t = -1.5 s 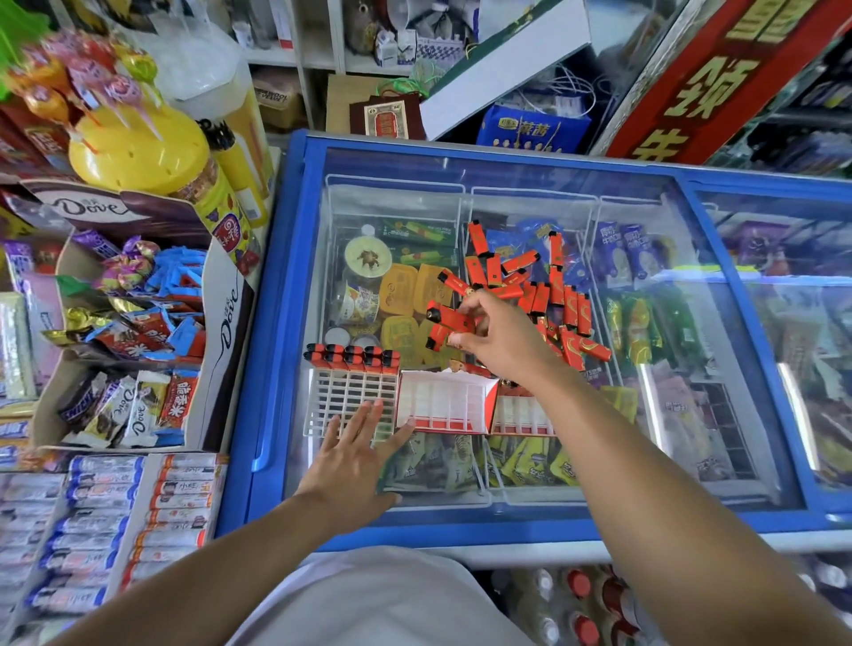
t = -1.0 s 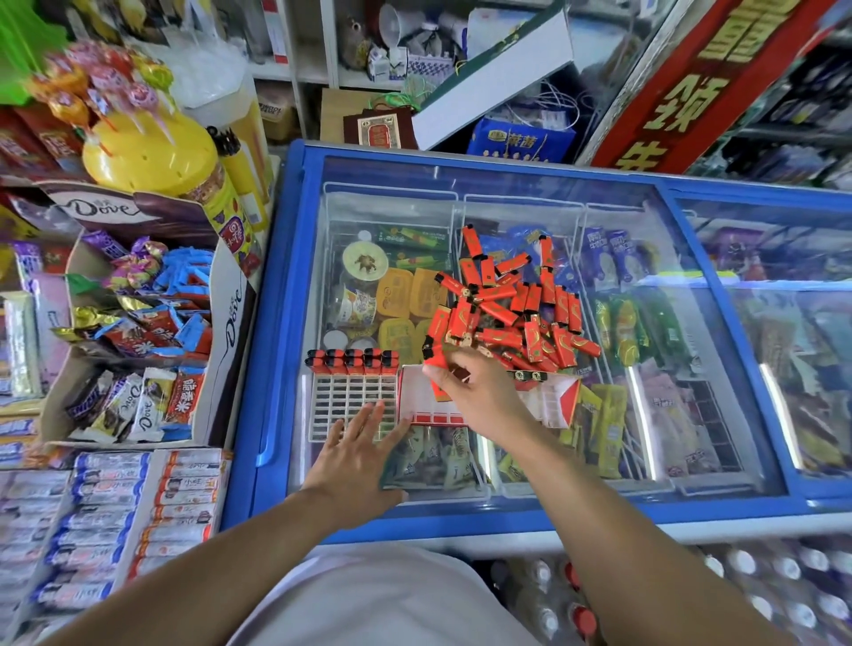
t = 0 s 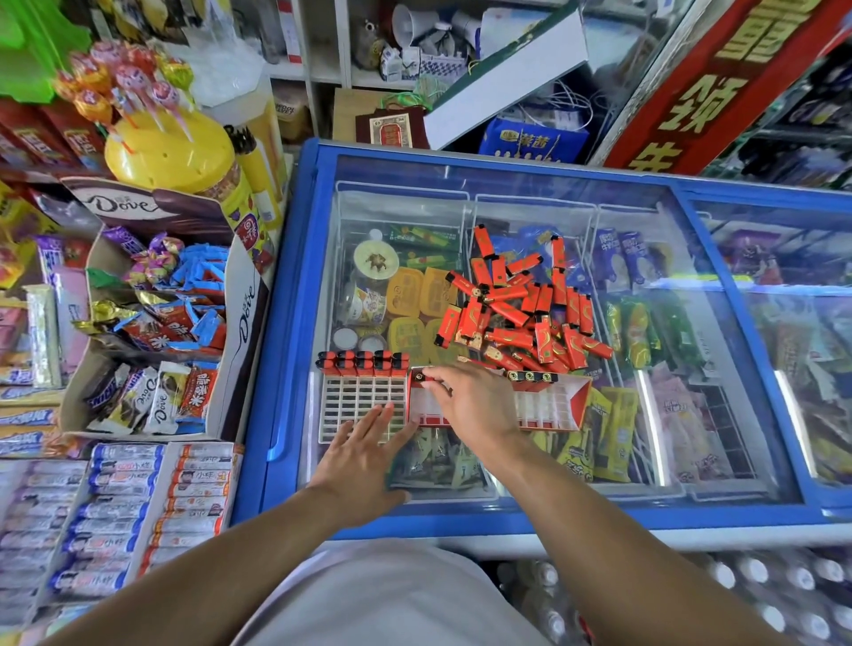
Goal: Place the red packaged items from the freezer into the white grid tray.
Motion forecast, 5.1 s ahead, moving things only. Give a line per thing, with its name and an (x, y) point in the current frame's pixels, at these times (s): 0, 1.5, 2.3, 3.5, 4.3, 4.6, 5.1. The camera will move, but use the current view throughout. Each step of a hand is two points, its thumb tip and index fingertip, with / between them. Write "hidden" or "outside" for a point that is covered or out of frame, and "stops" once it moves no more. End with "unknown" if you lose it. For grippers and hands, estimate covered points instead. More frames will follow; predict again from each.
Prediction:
red lighter with black top: (449, 325) (474, 369) (442, 373) stops
left hand: (415, 488)/(415, 409) (393, 463)/(390, 398) (407, 473)/(417, 410) (404, 473)/(417, 409) (413, 478)/(417, 409) (412, 477)/(418, 411) (385, 468)/(381, 404)
right hand: (425, 382)/(426, 371) (466, 376)/(459, 356) (443, 381)/(447, 367) (444, 382)/(448, 371) (446, 378)/(443, 368) (464, 343)/(461, 337) (457, 315)/(474, 316)

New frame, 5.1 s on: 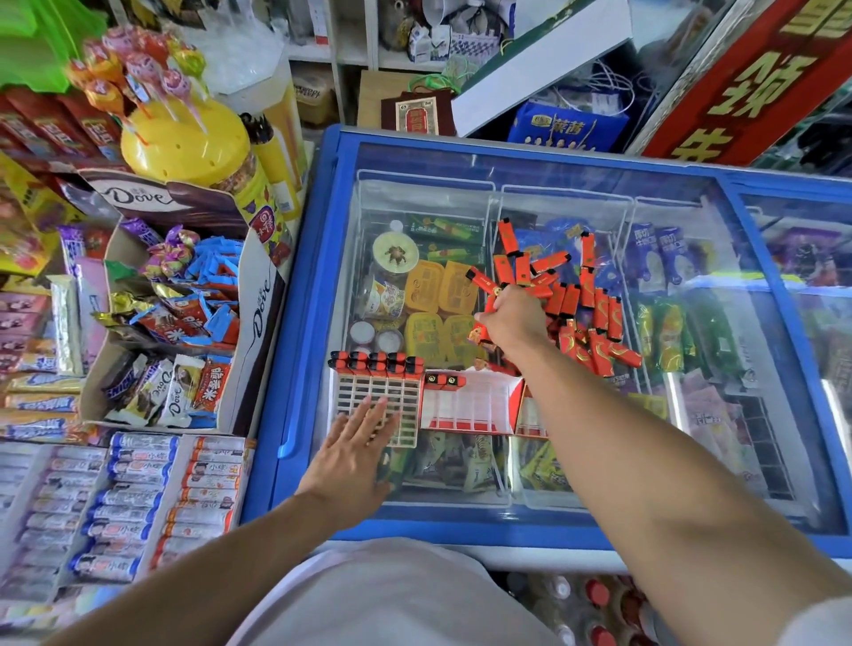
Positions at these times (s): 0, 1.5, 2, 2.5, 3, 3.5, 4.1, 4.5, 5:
red lighter with black top: (485, 324) (590, 394) (567, 390) stops
red lighter with black top: hidden hidden hidden (602, 340) (645, 381) (624, 400) (614, 398) (606, 397) (606, 397)
left hand: (394, 472)/(393, 405) (494, 493)/(547, 453) (498, 490)/(536, 451) (413, 488)/(432, 434) (489, 491)/(523, 440) (494, 492)/(541, 449) (508, 488)/(543, 450) (415, 484)/(430, 433) (398, 485)/(395, 412)
right hand: (476, 315)/(493, 317) (590, 405)/(589, 393) (600, 360)/(602, 354) (592, 351)/(607, 334) (640, 380)/(645, 373) (605, 404)/(621, 393) (605, 401)/(612, 389) (580, 343)/(584, 338) (552, 326)/(569, 333)

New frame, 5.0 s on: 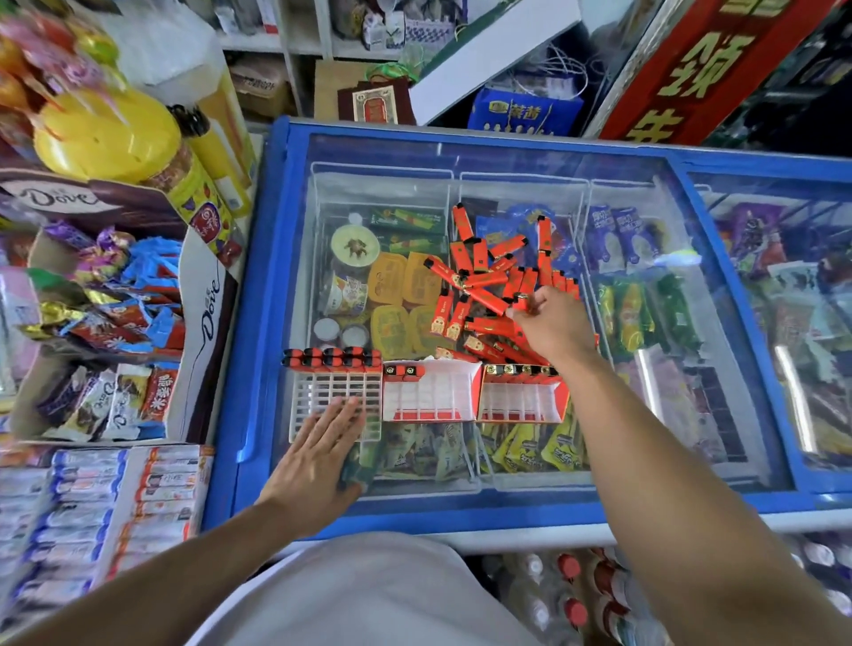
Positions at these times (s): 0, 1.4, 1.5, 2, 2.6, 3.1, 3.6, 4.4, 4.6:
red lighter with black top: (520, 308) (502, 383) (500, 383) (499, 379) (497, 375) (497, 375) hidden hidden hidden
red lighter with black top: (442, 313) (442, 313) (442, 313) (442, 313) (442, 313) (442, 313) (429, 296) (301, 374) (300, 374)
left hand: (365, 480)/(358, 407) (379, 480)/(384, 413) (379, 481)/(385, 412) (380, 482)/(385, 413) (364, 456)/(366, 405) (361, 446)/(363, 399) (347, 455)/(352, 407) (323, 477)/(308, 408) (325, 477)/(309, 407)
right hand: (509, 310)/(526, 316) (495, 392)/(502, 378) (495, 390)/(504, 375) (499, 387)/(504, 372) (486, 316)/(481, 301) (445, 305)/(453, 294) (428, 309)/(428, 287) (303, 383)/(305, 370) (300, 381)/(301, 368)

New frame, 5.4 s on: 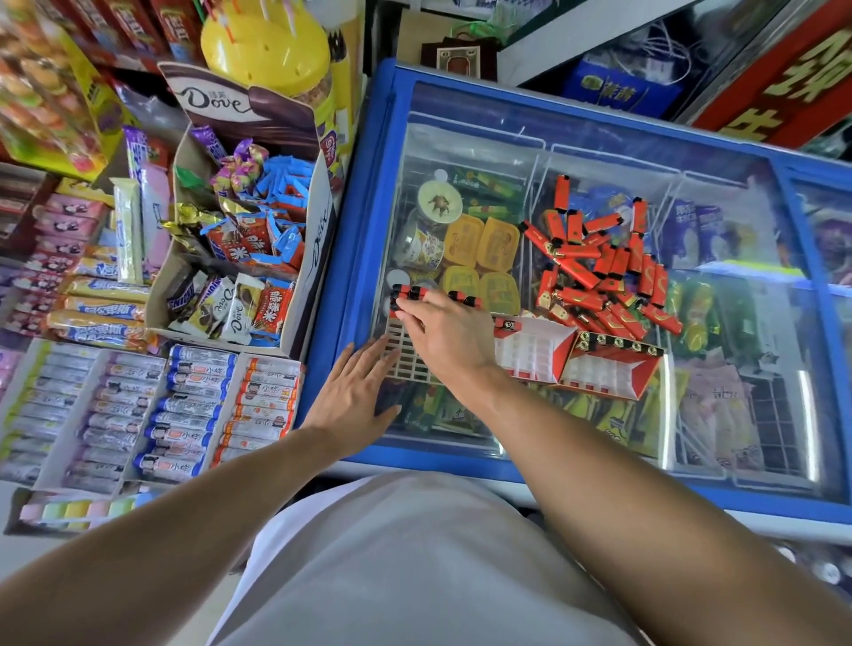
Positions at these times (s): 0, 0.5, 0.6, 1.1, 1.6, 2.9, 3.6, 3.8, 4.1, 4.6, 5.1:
red lighter with black top: (546, 288) (546, 288) (547, 288) (544, 249) (568, 303) (422, 312) (416, 307) stops
red lighter with black top: hidden hidden hidden hidden hidden hidden hidden hidden hidden (575, 255) (629, 324)
left hand: (397, 405)/(393, 347) (434, 402)/(438, 349) (434, 408)/(437, 347) (437, 407)/(438, 347) (461, 406)/(466, 348) (412, 414)/(408, 352) (407, 369)/(416, 314) (412, 362)/(417, 291) (409, 363)/(416, 291) (410, 365)/(415, 293) (463, 392)/(487, 340)
right hand: (403, 308)/(402, 297) (542, 286)/(554, 295) (537, 285)/(557, 299) (529, 260)/(543, 269) (555, 311)/(567, 296) (423, 315)/(430, 308) (477, 295)/(472, 285) (551, 273)/(542, 266) (572, 276)/(572, 261) (572, 265)/(580, 242) (633, 312)/(649, 301)

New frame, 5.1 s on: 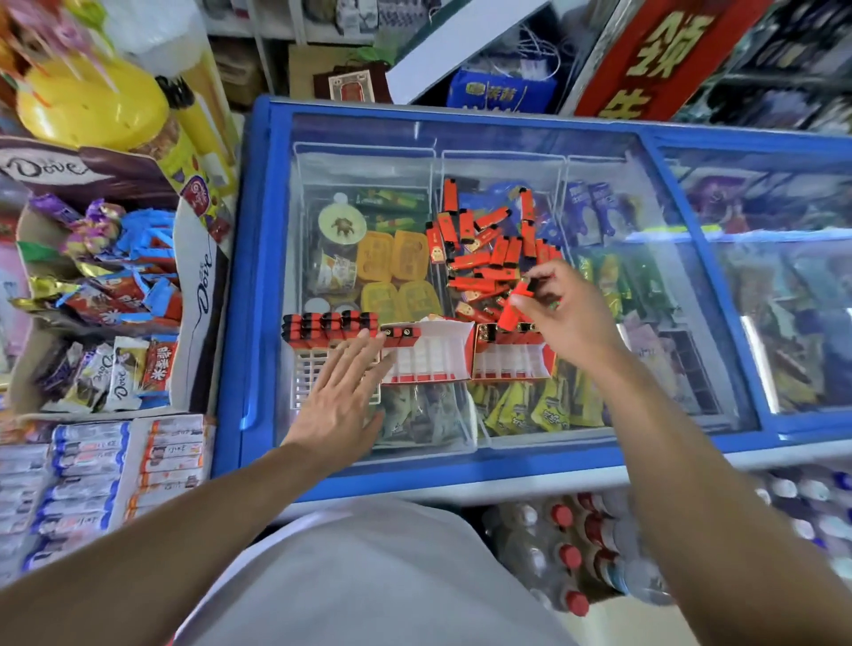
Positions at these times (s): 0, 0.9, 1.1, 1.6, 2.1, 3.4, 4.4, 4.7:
red lighter with black top: (514, 309) (509, 336) (504, 335) (501, 336) (501, 336) hidden hidden hidden
red lighter with black top: hidden hidden hidden hidden (454, 256) (348, 343) (339, 335) (335, 337)
left hand: (376, 408)/(388, 352) (396, 445)/(414, 395) (395, 444)/(414, 397) (356, 421)/(356, 366) (351, 426)/(352, 371) (342, 424)/(344, 373) (337, 435)/(327, 374) (332, 413)/(326, 359)
right hand: (512, 298)/(526, 285) (503, 346)/(509, 333) (506, 335)/(509, 332) (489, 295)/(486, 279) (446, 264)/(450, 259) (335, 342)/(346, 340) (336, 339)/(339, 334) (340, 343)/(337, 336)

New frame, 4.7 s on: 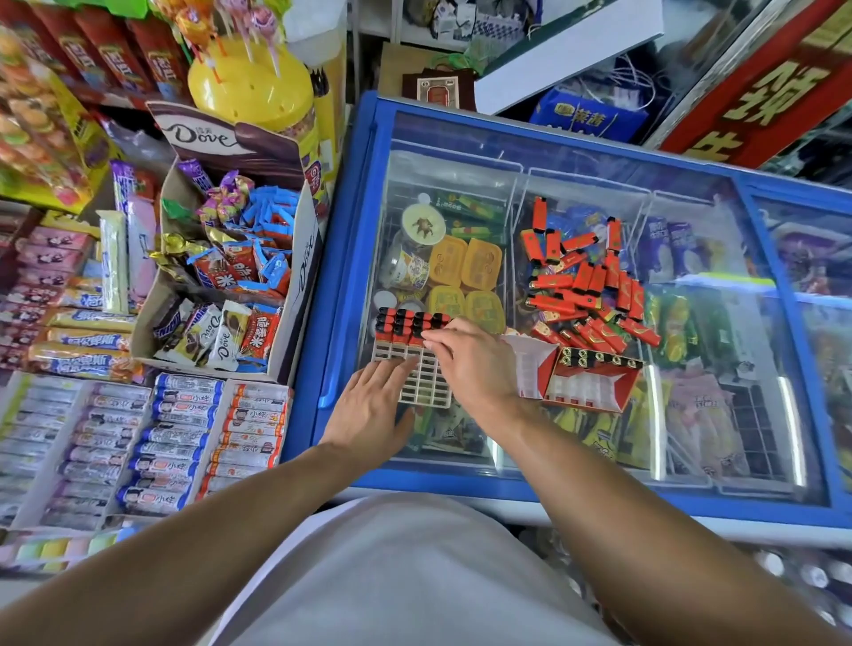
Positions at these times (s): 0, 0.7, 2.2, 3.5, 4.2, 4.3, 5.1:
red lighter with black top: hidden (538, 290) (608, 371) (592, 364) hidden hidden hidden
red lighter with black top: hidden hidden (558, 336) (553, 330) (493, 313) (478, 332) (441, 337)
left hand: (409, 408)/(411, 355) (424, 385)/(428, 316) (476, 434)/(500, 385) (430, 414)/(429, 361) (426, 423)/(428, 361) (431, 423)/(430, 361) (405, 428)/(402, 365)
right hand: (429, 342)/(426, 335) (545, 315)/(536, 288) (602, 375)/(605, 364) (550, 337)/(547, 326) (471, 323)/(473, 318) (465, 341)/(465, 329) (444, 341)/(446, 330)

